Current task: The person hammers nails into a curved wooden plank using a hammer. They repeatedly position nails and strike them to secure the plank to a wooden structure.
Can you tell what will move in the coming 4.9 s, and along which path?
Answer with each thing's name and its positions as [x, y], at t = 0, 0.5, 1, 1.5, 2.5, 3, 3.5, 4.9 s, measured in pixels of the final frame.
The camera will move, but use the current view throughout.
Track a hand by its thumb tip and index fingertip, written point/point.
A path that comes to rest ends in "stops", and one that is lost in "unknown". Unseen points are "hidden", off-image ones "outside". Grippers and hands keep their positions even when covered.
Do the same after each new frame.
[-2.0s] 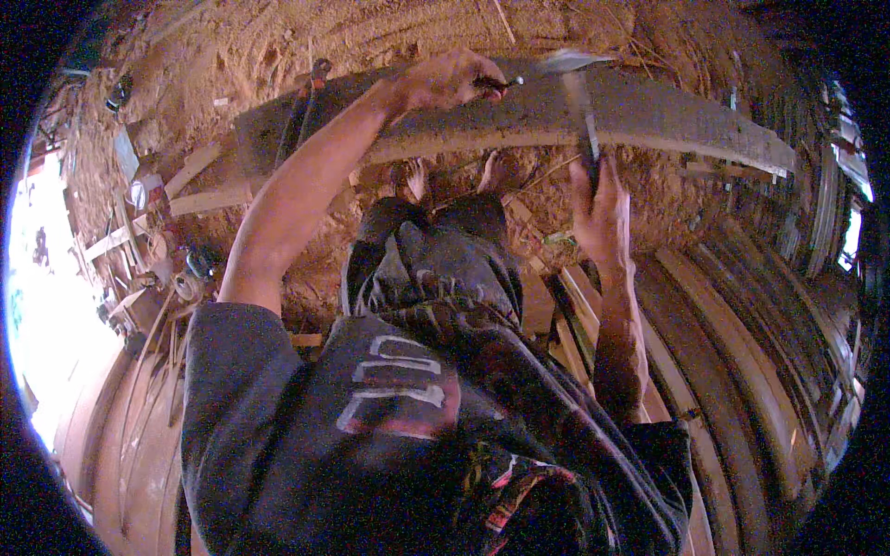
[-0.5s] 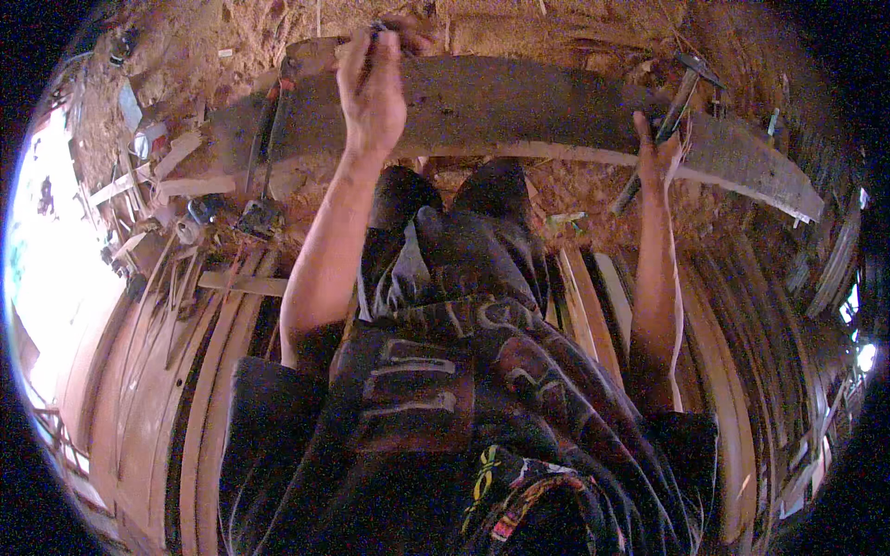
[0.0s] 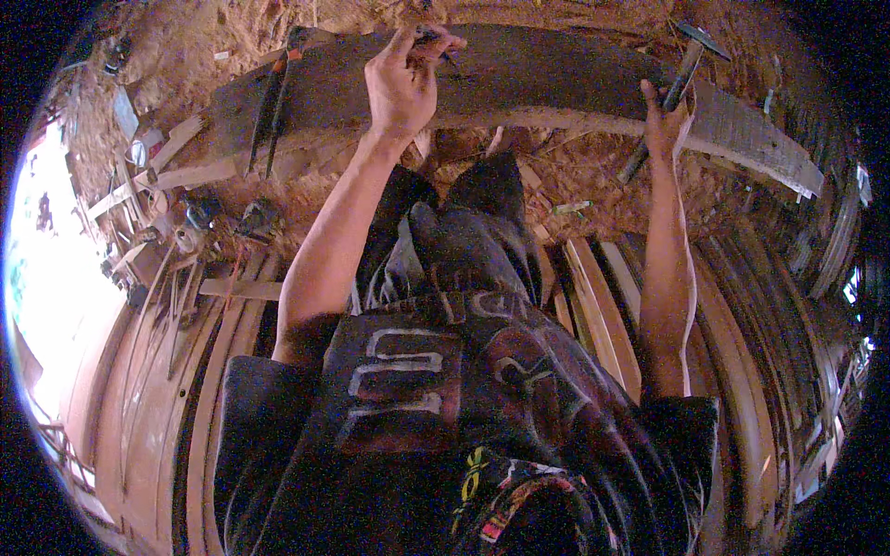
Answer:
hammer with dark handle: [676, 92] [629, 117] [635, 109] [635, 99] [646, 84] [608, 129] [490, 111] [550, 147]
black and orange pincers: [275, 97] [275, 97] [275, 97] [275, 97] [275, 97] [283, 80] stops
bunch of dark metal nails: [432, 39] [477, 47] [496, 50] [497, 54] [432, 23] hidden hidden hidden
left hand: [432, 46]/[442, 35] [483, 59]/[496, 50] [494, 52]/[512, 47] [494, 60]/[505, 55] [443, 24]/[440, 14] [306, 77]/[270, 70] [302, 75]/[275, 66] [303, 71]/[277, 60]
right hand: [642, 82]/[665, 82] [604, 172]/[613, 151] [588, 167]/[615, 149] [613, 128]/[624, 129] [617, 78]/[644, 72] [610, 158]/[617, 151] [498, 138]/[520, 127] [497, 158]/[513, 158]

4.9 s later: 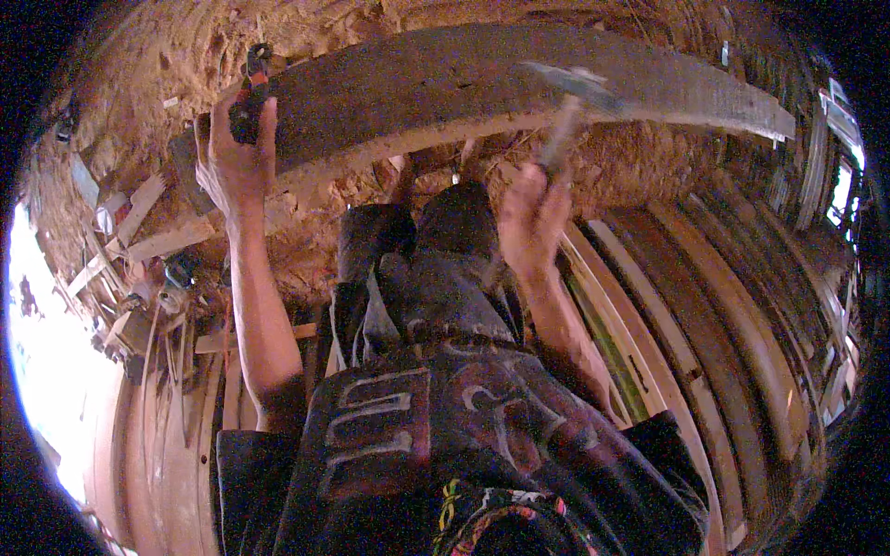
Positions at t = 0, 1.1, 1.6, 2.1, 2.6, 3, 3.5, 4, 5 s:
hammer with dark handle: [555, 150] [522, 163] [591, 130] [602, 120] [627, 174] [655, 192] [645, 196] [659, 183] [731, 186]
black and orange pincers: [249, 108] [243, 109] [321, 86] [404, 61] [415, 84] stops
bunch of dark metal nails: hidden hidden hidden hidden [494, 23] [593, 64] [590, 58] [587, 56] [596, 64]
left hand: [272, 102]/[239, 93] [262, 98]/[229, 99] [343, 80]/[305, 70] [406, 63]/[368, 43] [510, 30]/[503, 28] [595, 61]/[605, 58] [594, 60]/[603, 60] [595, 64]/[598, 62] [593, 74]/[606, 72]
right hand: [503, 170]/[515, 166] [523, 171]/[507, 170] [577, 124]/[571, 124] [600, 109]/[583, 106] [623, 174]/[617, 165] [641, 216]/[642, 201] [628, 229]/[637, 210] [639, 226]/[645, 209] [690, 209]/[698, 190]

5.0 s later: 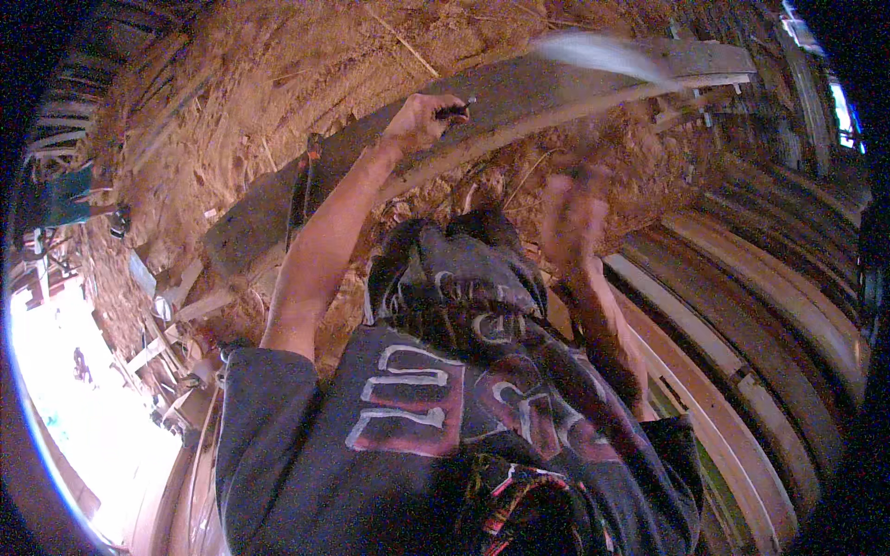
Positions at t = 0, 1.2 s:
hammer with dark handle: [587, 139] [535, 148]
right hand: [543, 185]/[556, 164] [534, 184]/[548, 182]

